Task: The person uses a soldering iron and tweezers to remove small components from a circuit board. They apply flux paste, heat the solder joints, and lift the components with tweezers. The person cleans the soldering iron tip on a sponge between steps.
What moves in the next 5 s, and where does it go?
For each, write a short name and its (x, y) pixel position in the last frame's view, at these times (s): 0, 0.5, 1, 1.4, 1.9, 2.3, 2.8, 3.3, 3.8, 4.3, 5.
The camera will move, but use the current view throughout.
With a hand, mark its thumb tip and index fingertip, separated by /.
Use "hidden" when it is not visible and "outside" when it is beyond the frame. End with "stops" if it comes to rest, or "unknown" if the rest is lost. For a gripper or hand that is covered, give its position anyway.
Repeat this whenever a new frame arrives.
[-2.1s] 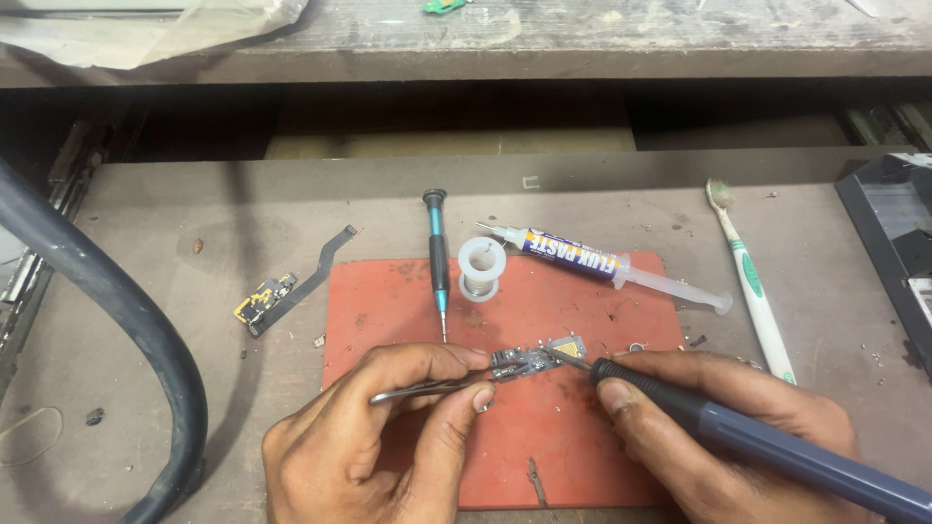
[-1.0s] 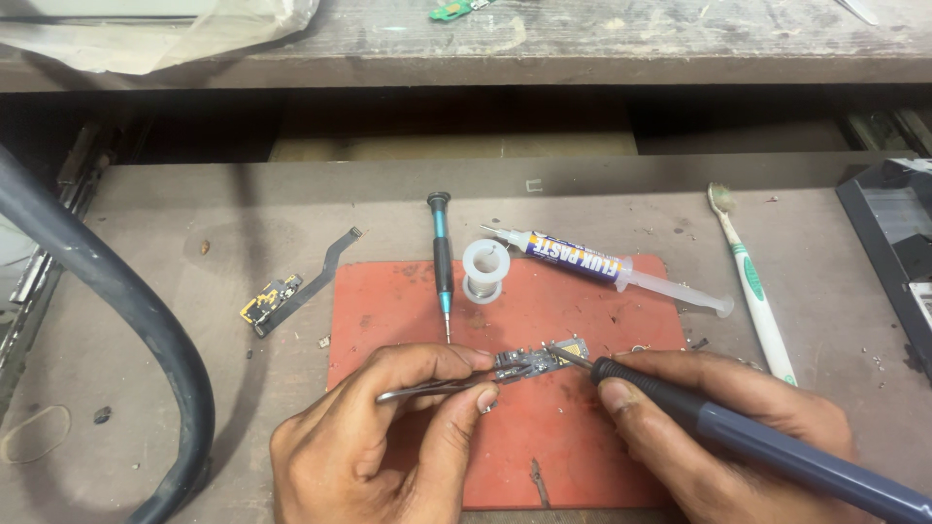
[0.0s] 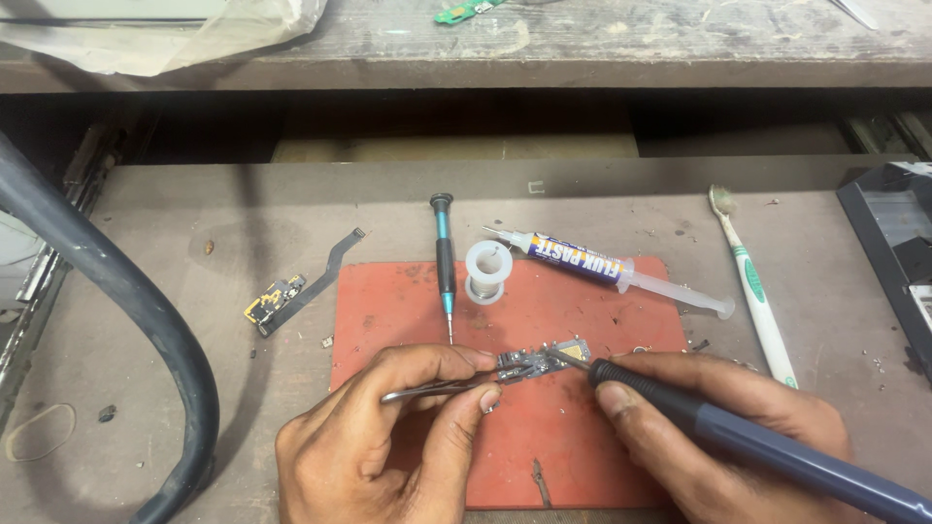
blue-handled soldering iron: (731, 435) (733, 430) (736, 432) (737, 431) (740, 431) (742, 433) (743, 436) (735, 440) (732, 438) (741, 436) (881, 441)
metal tweezers: (447, 384) (447, 384) (449, 382) (437, 377) (442, 356) (454, 357) (445, 375) (439, 378) (448, 383) (460, 373) (507, 333)
left hand: (477, 385)/(469, 368) (475, 385)/(468, 368) (475, 384)/(467, 367) (462, 376)/(450, 360) (468, 358)/(457, 341) (473, 361)/(464, 341) (466, 382)/(455, 365) (465, 382)/(452, 365) (474, 381)/(456, 365) (486, 373)/(470, 355) (496, 341)/(478, 335)
right hand: (618, 399)/(629, 372) (620, 395)/(629, 371) (621, 395)/(630, 370) (620, 394)/(631, 369) (623, 391)/(633, 363) (623, 390)/(633, 363) (623, 393)/(634, 364) (616, 413)/(624, 378) (613, 414)/(622, 380) (621, 404)/(630, 368) (739, 396)/(758, 370)

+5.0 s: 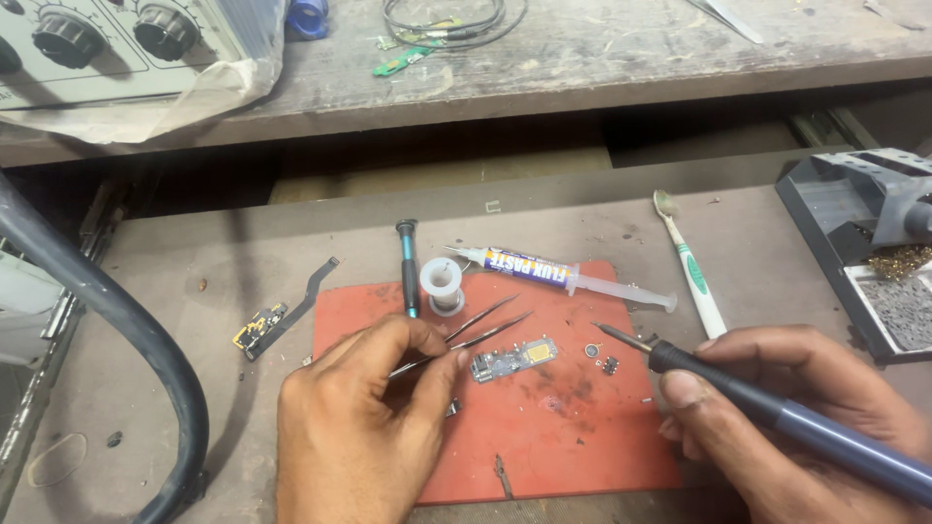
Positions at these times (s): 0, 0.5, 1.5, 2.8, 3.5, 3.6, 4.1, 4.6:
blue-handled soldering iron: (786, 418) (848, 406) outside outside outside stops
metal tweezers: (451, 344) (569, 331) stops
left hand: (452, 352)/(436, 348) (609, 368)/(630, 333) outside outside outside outside outside (594, 352)/(613, 318)
right hand: (684, 388)/(700, 362) (735, 379)/(750, 337) outside outside outside outside (930, 298)/outside (615, 356)/(597, 322)

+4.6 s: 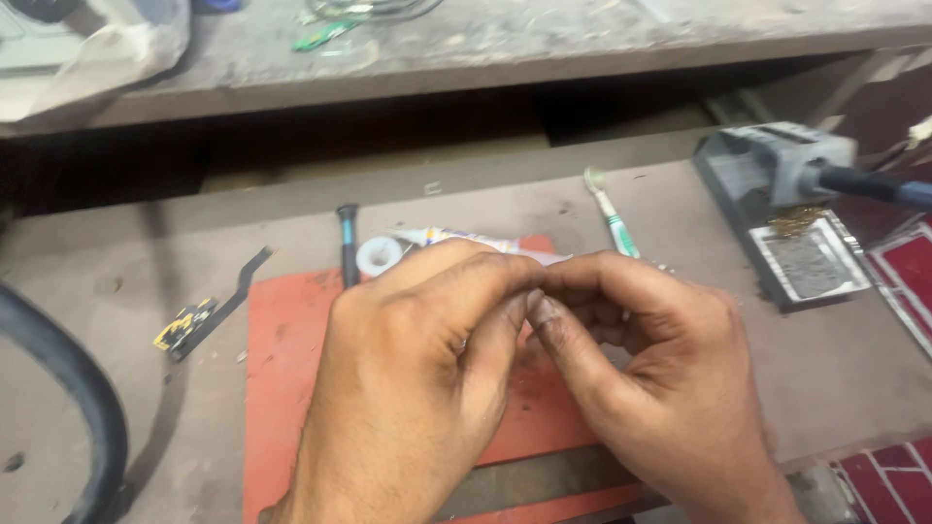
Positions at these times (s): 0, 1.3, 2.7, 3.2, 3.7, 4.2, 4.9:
metal tweezers: (437, 305) (437, 305) (674, 256) (653, 281) (646, 292) (636, 278) (630, 284)
grey circuit board with gold pad: (468, 320) (468, 320) (482, 284) (478, 323) (482, 329) (481, 336) (482, 340)
left hand: (521, 303)/(537, 267) (396, 360)/(400, 321) (476, 293)/(476, 273) (471, 332)/(477, 312) (478, 331)/(504, 313) (479, 334)/(500, 314) (482, 338)/(502, 323)
right hand: (545, 309)/(528, 276) (522, 327)/(517, 280) (609, 297)/(608, 261) (591, 312)/(583, 287) (596, 304)/(589, 293) (589, 298)/(583, 271) (588, 298)/(593, 300)

